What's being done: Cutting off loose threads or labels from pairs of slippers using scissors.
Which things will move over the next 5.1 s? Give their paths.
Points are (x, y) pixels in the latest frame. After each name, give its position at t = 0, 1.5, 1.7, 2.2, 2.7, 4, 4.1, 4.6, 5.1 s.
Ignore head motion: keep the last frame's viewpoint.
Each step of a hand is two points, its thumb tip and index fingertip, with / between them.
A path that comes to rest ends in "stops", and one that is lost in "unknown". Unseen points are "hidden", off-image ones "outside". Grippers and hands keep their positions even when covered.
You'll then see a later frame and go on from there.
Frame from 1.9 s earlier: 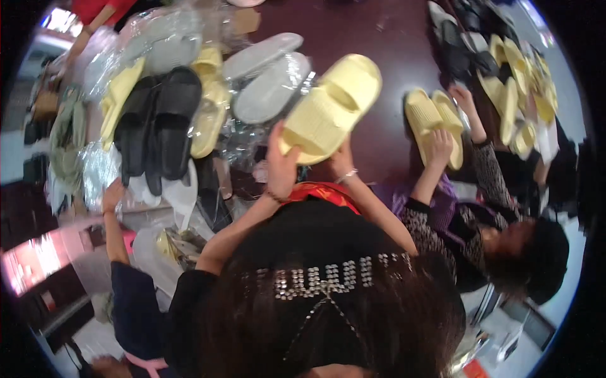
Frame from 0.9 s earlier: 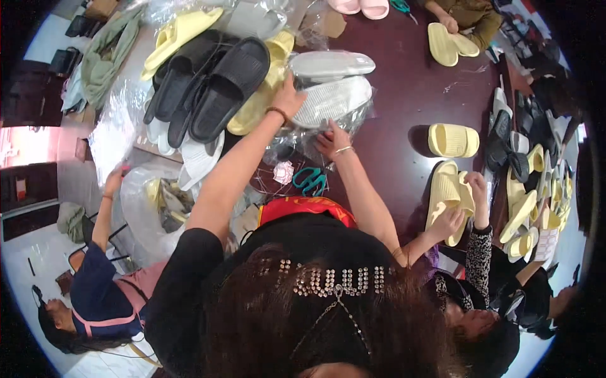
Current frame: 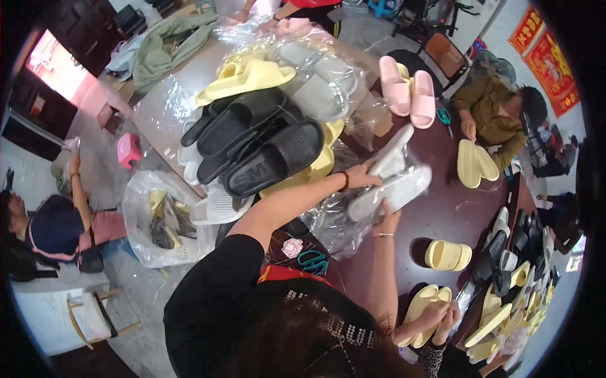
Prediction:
black slipper: (275, 157) (318, 190) (370, 238) (375, 278) (380, 275) stops
black slipper: (241, 156) (278, 154) (358, 197) (366, 224) (367, 226) (371, 232) stops
clear plastic bag: (336, 227) (336, 227) (336, 227) (336, 227) (336, 227) (158, 87) (175, 114) hidden hidden
left hand: (379, 184)/(375, 158) (283, 127)/(277, 135) (353, 200)/(351, 197) (308, 208)/(318, 201) (306, 194)/(305, 191) (181, 86)/(176, 90) (200, 88)/(198, 81) (345, 245)/(352, 238) (308, 259)/(320, 251)
right hand: (385, 199)/(392, 196) (381, 163)/(377, 155) (408, 222)/(408, 213) (396, 243)/(402, 235) (357, 250)/(368, 236) (376, 267)/(381, 259) (385, 277)/(390, 272) (370, 278)/(378, 273) (374, 261)/(380, 257)

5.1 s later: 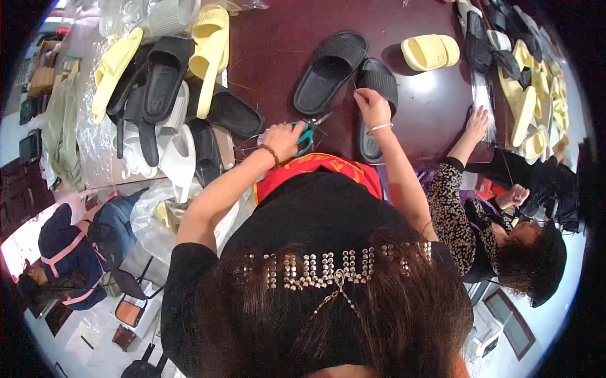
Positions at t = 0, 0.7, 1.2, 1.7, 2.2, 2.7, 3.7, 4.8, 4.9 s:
black slipper: (376, 107) (376, 107) (376, 107) (376, 107) (376, 107) (376, 107) (376, 107) (406, 116) (402, 115)
teal-handled scissors: (305, 132) (341, 129) (356, 117) (348, 112) (325, 109) (329, 82) (277, 126) (284, 109) (284, 109)
left hand: (296, 142)/(300, 126) (329, 130)/(334, 115) (348, 118)/(353, 104) (343, 122)/(344, 96) (332, 115)/(331, 104) (340, 87)/(343, 77) (287, 123)/(272, 112) (324, 109)/(319, 90) (324, 101)/(319, 83)
right hand: (359, 97)/(362, 90) (368, 98)/(370, 96) (361, 97)/(358, 98) (365, 88)/(360, 88) (371, 88)/(373, 89) (371, 98)/(374, 96) (339, 130)/(329, 105) (421, 107)/(427, 97) (418, 106)/(427, 96)

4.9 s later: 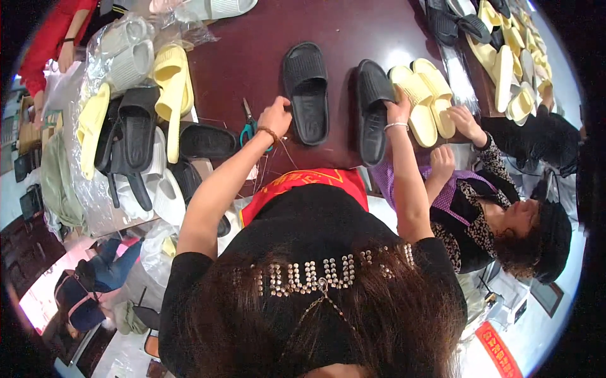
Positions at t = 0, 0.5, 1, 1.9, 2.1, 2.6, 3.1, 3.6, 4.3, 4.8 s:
black slipper: (374, 111) (352, 100) (330, 79) (340, 68) (320, 37) (347, 40) stops
black slipper: (306, 93) (305, 93) (252, 71) (302, 69) (316, 46) (348, 49) stops
white slipper: (167, 198) (167, 198) (167, 198) (167, 198) (167, 198) (167, 198) (167, 198) (135, 190) (309, 98) (324, 124)
white slipper: hidden hidden hidden hidden hidden (163, 162) (163, 162) (137, 148) (256, 88) (278, 78)
left hand: (290, 117)/(283, 99) (319, 82)/(312, 49) (230, 70)/(217, 62) (285, 59)/(278, 48) (296, 55)/(297, 44) (194, 89)/(188, 80) (142, 169)/(136, 168) (124, 203)/(125, 192) (310, 111)/(308, 90) (284, 90)/(274, 69)
right hand: (388, 98)/(395, 86) (361, 89)/(371, 60) (342, 81)/(368, 66) (347, 80)/(370, 63) (343, 63)/(373, 60) (346, 83)/(342, 82) (326, 103)/(323, 100) (298, 104)/(296, 101) (334, 88)/(316, 83) (369, 113)/(368, 111)

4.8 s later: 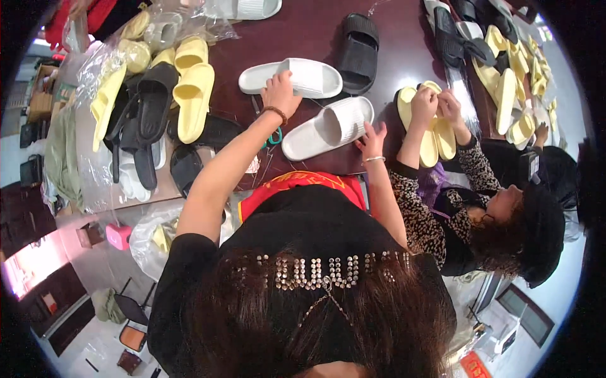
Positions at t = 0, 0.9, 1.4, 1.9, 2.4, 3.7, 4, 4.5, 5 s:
teal-handled scissors: (271, 132) (261, 121) (244, 122) (283, 123) (262, 134) (258, 130) stops
white slipper: (329, 129) (313, 141) (313, 141) (313, 141) (313, 141) (313, 141) (337, 116) (350, 63) (334, 78)
white slipper: (291, 78) (301, 81) (301, 81) (301, 81) (301, 81) (312, 86) (312, 89) (391, 80) (385, 101)
small red-bordered sticker: hidden hidden hidden hidden hidden hidden hidden (339, 82) (323, 100)
left hand: (295, 91)/(289, 70) (274, 132)/(255, 111) (249, 127)/(251, 114) (285, 134)/(293, 119) (262, 140)/(255, 129) (322, 100)/(327, 95) (275, 110)/(278, 101) (271, 139)/(275, 130) (300, 116)/(301, 104)
right hand: (372, 121)/(371, 120) (306, 125)/(311, 119) (322, 121)/(323, 121) (318, 130)/(318, 128) (376, 109)/(371, 112) (327, 129)/(340, 106) (320, 93)/(330, 103) (373, 74)/(367, 70) (354, 91)/(351, 81)

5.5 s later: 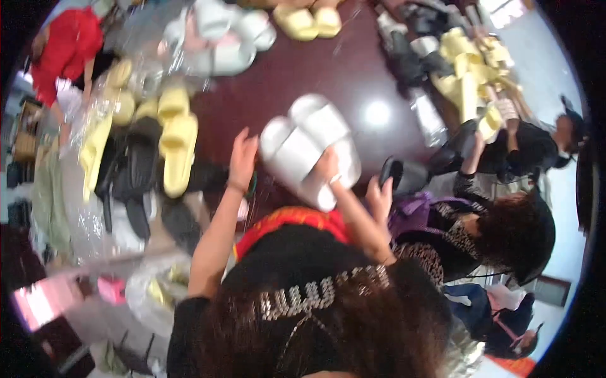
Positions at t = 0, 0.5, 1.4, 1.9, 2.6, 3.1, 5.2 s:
white slipper: (328, 137) (304, 150) (323, 137) (322, 144) (346, 132) (316, 145) (312, 130)
white slipper: (295, 163) (284, 195) (275, 196) (249, 181) (279, 194) (287, 175) (277, 180)
left hand: (254, 143)/(251, 133) (244, 181)/(243, 171) (239, 195)/(237, 186) (211, 189)/(208, 178) (240, 185)/(244, 167) (282, 149)/(275, 136) (306, 162)/(309, 158)
right hand: (324, 156)/(323, 150) (307, 174)/(316, 150) (317, 159)/(320, 155) (315, 169)/(321, 161) (337, 165)/(342, 152) (322, 183)/(323, 164) (321, 162)/(306, 158)

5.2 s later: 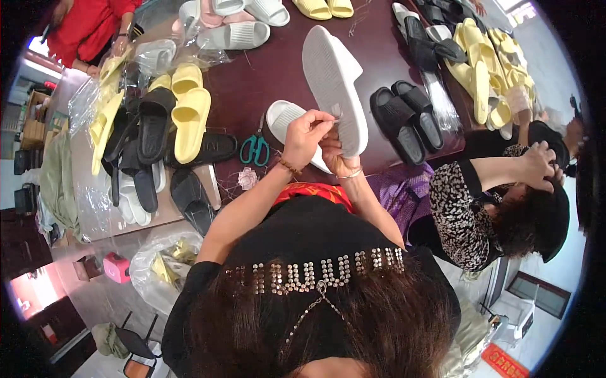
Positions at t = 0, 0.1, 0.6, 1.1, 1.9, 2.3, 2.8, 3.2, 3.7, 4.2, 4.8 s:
white slipper: (335, 90) (346, 90) (345, 87) (343, 105) (327, 115) (351, 111) (344, 123) (344, 123) (344, 124) (338, 120) (331, 115)
white slipper: (295, 132) (295, 132) (295, 132) (295, 132) (304, 137) (316, 121) (313, 139) (313, 139) (317, 138) (302, 150) (265, 120)
left hand: (327, 122)/(330, 119) (329, 118)/(330, 116) (266, 166)/(270, 165) (258, 174)/(256, 173) (270, 146)/(271, 139) (255, 141)/(256, 134) (253, 142)/(252, 138) (263, 141)/(262, 132) (316, 133)/(312, 109) (288, 135)/(281, 131) (236, 146)/(242, 143)
right hand: (342, 125)/(326, 121) (347, 125)/(329, 118) (356, 113)/(347, 108) (361, 119)/(363, 115) (311, 132)/(319, 123) (338, 114)/(343, 112) (339, 139)/(343, 131) (344, 146)/(346, 140) (352, 155)/(369, 142) (345, 146)/(351, 140) (332, 135)/(332, 134)

